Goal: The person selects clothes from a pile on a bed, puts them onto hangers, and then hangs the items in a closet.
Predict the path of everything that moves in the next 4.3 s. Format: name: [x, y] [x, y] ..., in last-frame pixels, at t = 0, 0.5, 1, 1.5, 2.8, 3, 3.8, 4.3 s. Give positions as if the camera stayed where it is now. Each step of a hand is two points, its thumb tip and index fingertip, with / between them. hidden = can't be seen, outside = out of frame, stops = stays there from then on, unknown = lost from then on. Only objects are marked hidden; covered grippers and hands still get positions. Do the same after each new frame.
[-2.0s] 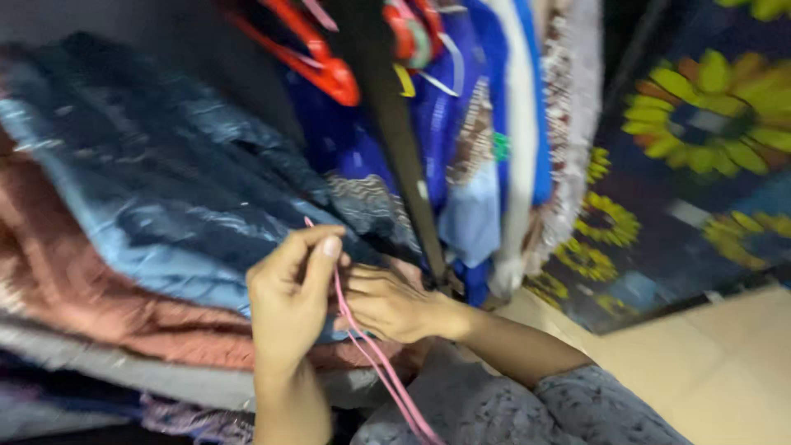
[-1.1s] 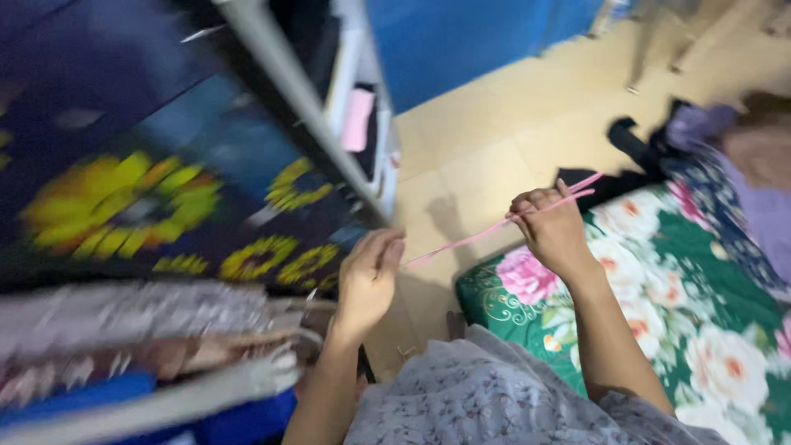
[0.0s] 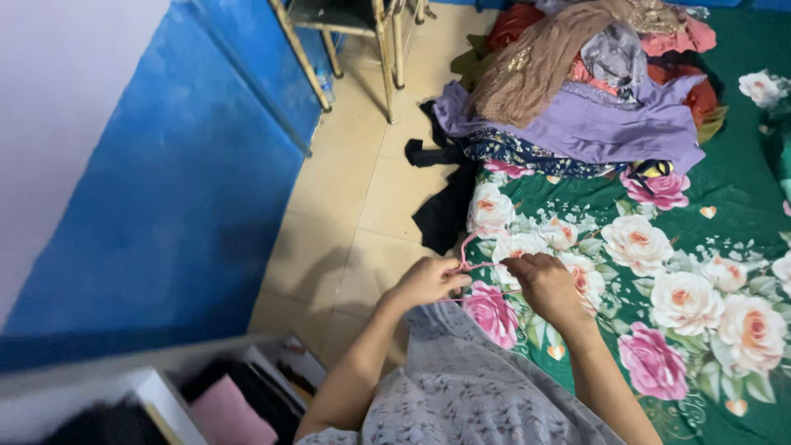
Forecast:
thin pink hanger: [477, 266] [451, 135] [443, 39] [461, 0] outside outside outside hidden
brown beaded lace dress: [544, 62] [544, 62] [544, 62] [544, 62] [568, 45] [557, 52] outside outside
left hand: [467, 282]/[469, 273] [438, 142]/[443, 145] [425, 46]/[434, 48] outside outside outside/[526, 1] outside outside
right hand: [516, 273]/[506, 265] [482, 132]/[480, 125] [467, 36]/[464, 29] outside [535, 56]/[552, 62] [529, 59]/[539, 64] outside outside

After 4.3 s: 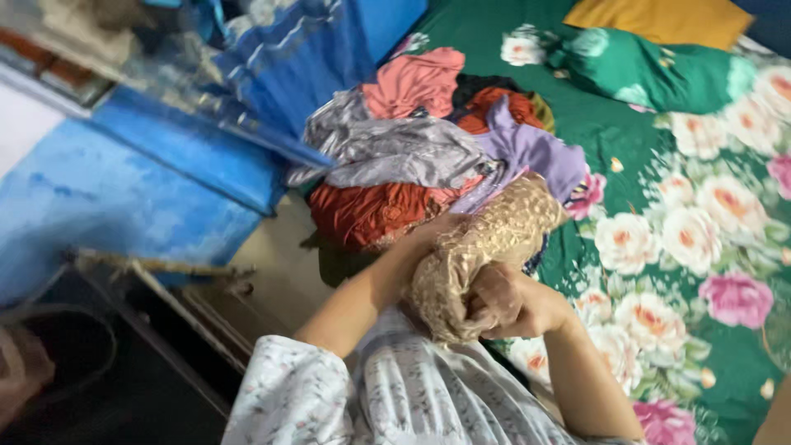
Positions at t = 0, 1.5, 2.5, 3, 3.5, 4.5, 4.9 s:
thin pink hanger: hidden [606, 210] [664, 233] [571, 326] [614, 338] [684, 385] [713, 353]
brown beaded lace dress: [482, 253] [628, 376] [568, 348] [575, 348] [557, 369] [612, 392] [624, 386]
left hand: [469, 211]/[469, 213] [576, 241]/[574, 243] [649, 271]/[626, 254] [545, 328]/[573, 310] [597, 344]/[596, 325] [588, 296]/[562, 265] [541, 290]/[557, 286]
right hand: [491, 342]/[483, 323] outside/[771, 408] [662, 341]/[650, 323] [704, 312]/[695, 284] [626, 365]/[611, 337] [746, 414]/[761, 400] outside

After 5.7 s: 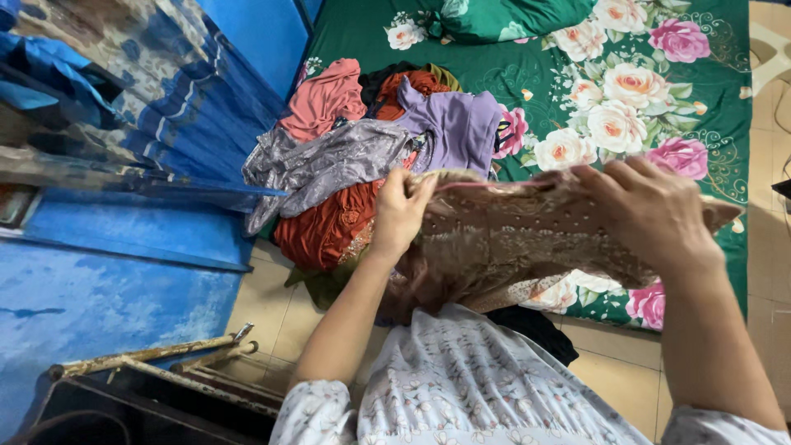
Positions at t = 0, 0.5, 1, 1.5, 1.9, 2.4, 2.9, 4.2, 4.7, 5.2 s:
thin pink hanger: [519, 187] [548, 151] [568, 142] [605, 143] [616, 204] [679, 294] outside hidden hidden hidden
brown beaded lace dress: [519, 241] [503, 227] [529, 220] [577, 236] [566, 276] [599, 352] outside outside outside outside
left hand: [431, 178]/[418, 187] [443, 158]/[433, 147] [447, 144]/[470, 129] [496, 166]/[500, 151] [486, 220]/[502, 213] [537, 261]/[557, 263] outside unknown
right hand: [600, 200]/[583, 175] [585, 164]/[579, 152] [626, 175]/[633, 159] [686, 159]/[693, 151] [703, 219]/[704, 196] [747, 326]/[735, 300] outside outside outside outside

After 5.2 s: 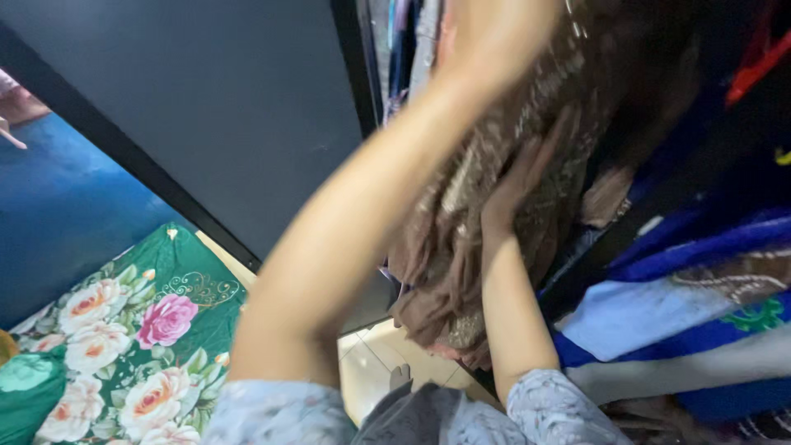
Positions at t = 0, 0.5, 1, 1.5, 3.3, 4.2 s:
brown beaded lace dress: [507, 185] [520, 118] [515, 184] [575, 120] [488, 147] [505, 167]
left hand: [551, 23]/[540, 13] outside [590, 9]/outside [527, 106]/[541, 39] [474, 139]/[469, 82] [428, 213]/[429, 183]
right hand: [540, 128]/[570, 102] [564, 129]/[591, 91] [611, 82]/[616, 58] [633, 55]/[627, 50] unknown

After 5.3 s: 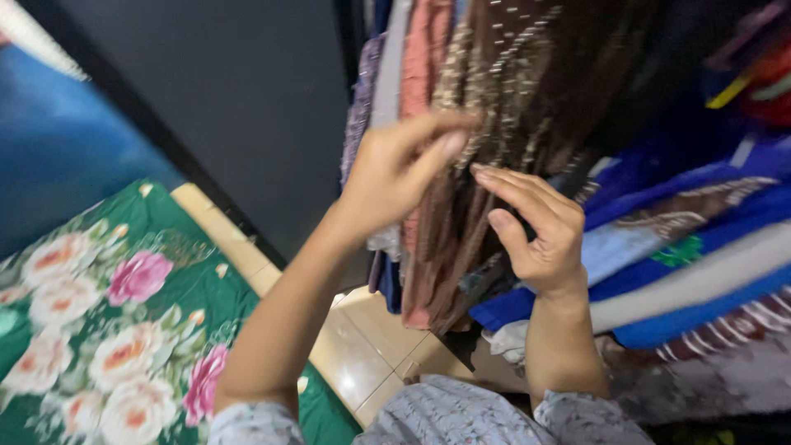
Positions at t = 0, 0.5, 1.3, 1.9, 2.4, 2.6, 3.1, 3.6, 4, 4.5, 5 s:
red plastic hanger: hidden hidden [502, 51] [236, 394] outside outside outside outside outside outside outside
left hand: [455, 143]/[467, 119] outside [447, 163]/[449, 151] [265, 422]/[243, 415] outside outside outside outside outside outside outside
right hand: [485, 207]/[480, 181] [499, 190]/[501, 182] [508, 179]/[507, 156] [231, 397]/[216, 393] outside outside outside outside outside outside outside

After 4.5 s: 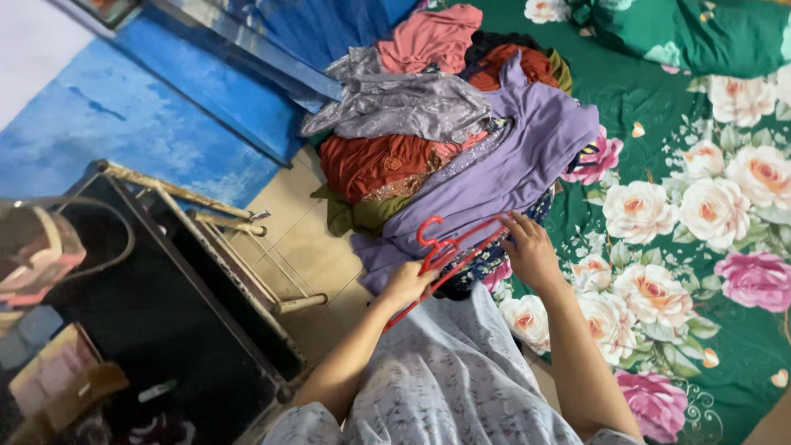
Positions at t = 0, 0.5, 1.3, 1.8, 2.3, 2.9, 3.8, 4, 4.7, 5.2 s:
red plastic hanger: [445, 257] [433, 213] [402, 180] [399, 145] [432, 8] outside outside outside outside [483, 81]
silver-grey embroidered top: [402, 105] [402, 105] [402, 105] [395, 116] [463, 121] [478, 112] [526, 137] [534, 133] [515, 152] [556, 183]
left hand: [437, 272]/[435, 278] [430, 223]/[431, 233] [404, 195]/[406, 197] [413, 165]/[409, 164] [447, 37]/[449, 25] outside outside/[467, 9] [499, 36]/[487, 32] [583, 26]/outside [452, 82]/[458, 82]
right hand: [503, 242]/[502, 221] [481, 228]/[480, 218] [451, 148]/[450, 142] [441, 179]/[439, 170] [519, 99]/[505, 82] [531, 82]/[568, 57] [671, 45]/[669, 45] [687, 48]/[689, 49] [623, 100]/[634, 81] [703, 85]/[715, 68]

